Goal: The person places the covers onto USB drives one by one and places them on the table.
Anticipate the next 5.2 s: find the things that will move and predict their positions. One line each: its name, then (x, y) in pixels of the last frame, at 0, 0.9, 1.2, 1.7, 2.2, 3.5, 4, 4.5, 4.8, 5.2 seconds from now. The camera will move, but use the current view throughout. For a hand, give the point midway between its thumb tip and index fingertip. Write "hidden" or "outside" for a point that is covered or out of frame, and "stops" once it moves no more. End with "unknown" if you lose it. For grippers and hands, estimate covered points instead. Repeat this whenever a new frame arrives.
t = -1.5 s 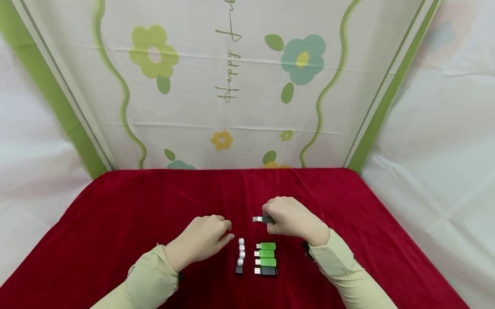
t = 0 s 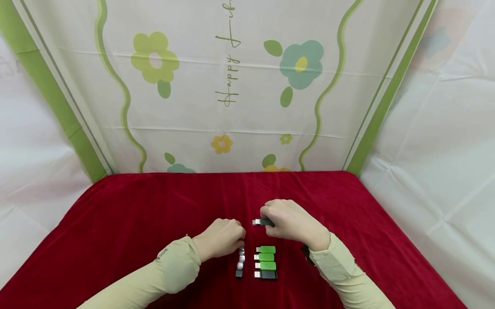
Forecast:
gray USB drive: (265, 221) (263, 222) (264, 222) (266, 219) (266, 218) (259, 224) (254, 224) (252, 224) (251, 224) (250, 220)
clear USB cap: (241, 245) (241, 245) (243, 243) (237, 233) (230, 221) (236, 226) (240, 224) (239, 225) (239, 223) (241, 220)
left hand: (238, 246) (238, 247) (238, 243) (235, 235) (228, 228) (235, 233) (237, 230) (237, 230) (237, 227) (239, 222)
right hand: (273, 226) (270, 227) (270, 227) (272, 225) (271, 224) (268, 228) (262, 229) (259, 228) (258, 228) (253, 224)

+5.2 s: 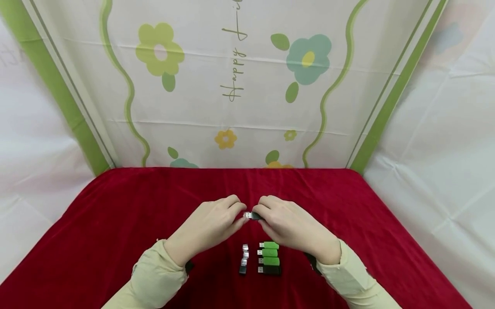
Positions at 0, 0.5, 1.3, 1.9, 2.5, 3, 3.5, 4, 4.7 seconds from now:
gray USB drive: (255, 216) (253, 212) (251, 210) (251, 212) (249, 213) (250, 213) (250, 216) (268, 220) (264, 225)
clear USB cap: (247, 215) (245, 212) (245, 210) (244, 212) (243, 213) (244, 213) (244, 216) (262, 221) (257, 225)
left hand: (244, 218) (241, 218) (240, 218) (239, 220) (237, 222) (237, 221) (237, 225) (233, 230) (233, 231)
right hand: (258, 220) (259, 213) (256, 212) (256, 213) (258, 215) (260, 214) (257, 218) (273, 225) (270, 229)

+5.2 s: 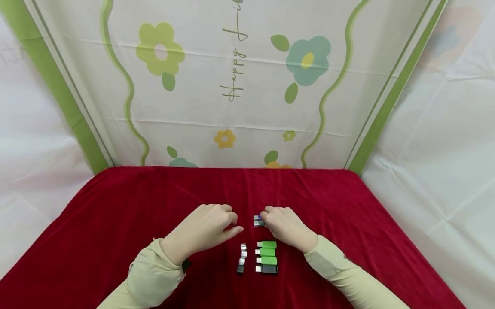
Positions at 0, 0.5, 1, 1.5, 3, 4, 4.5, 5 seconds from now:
green USB drive: (268, 245) (268, 245) (266, 244) (266, 244) (266, 242) (266, 239) (268, 230) (270, 223)
left hand: (234, 233) (235, 233) (233, 238) (232, 238) (233, 241) (234, 242) (231, 240) (238, 246)
right hand: (269, 225) (264, 242) (270, 249) (274, 245) (274, 244) (275, 241) (275, 234) (277, 229)

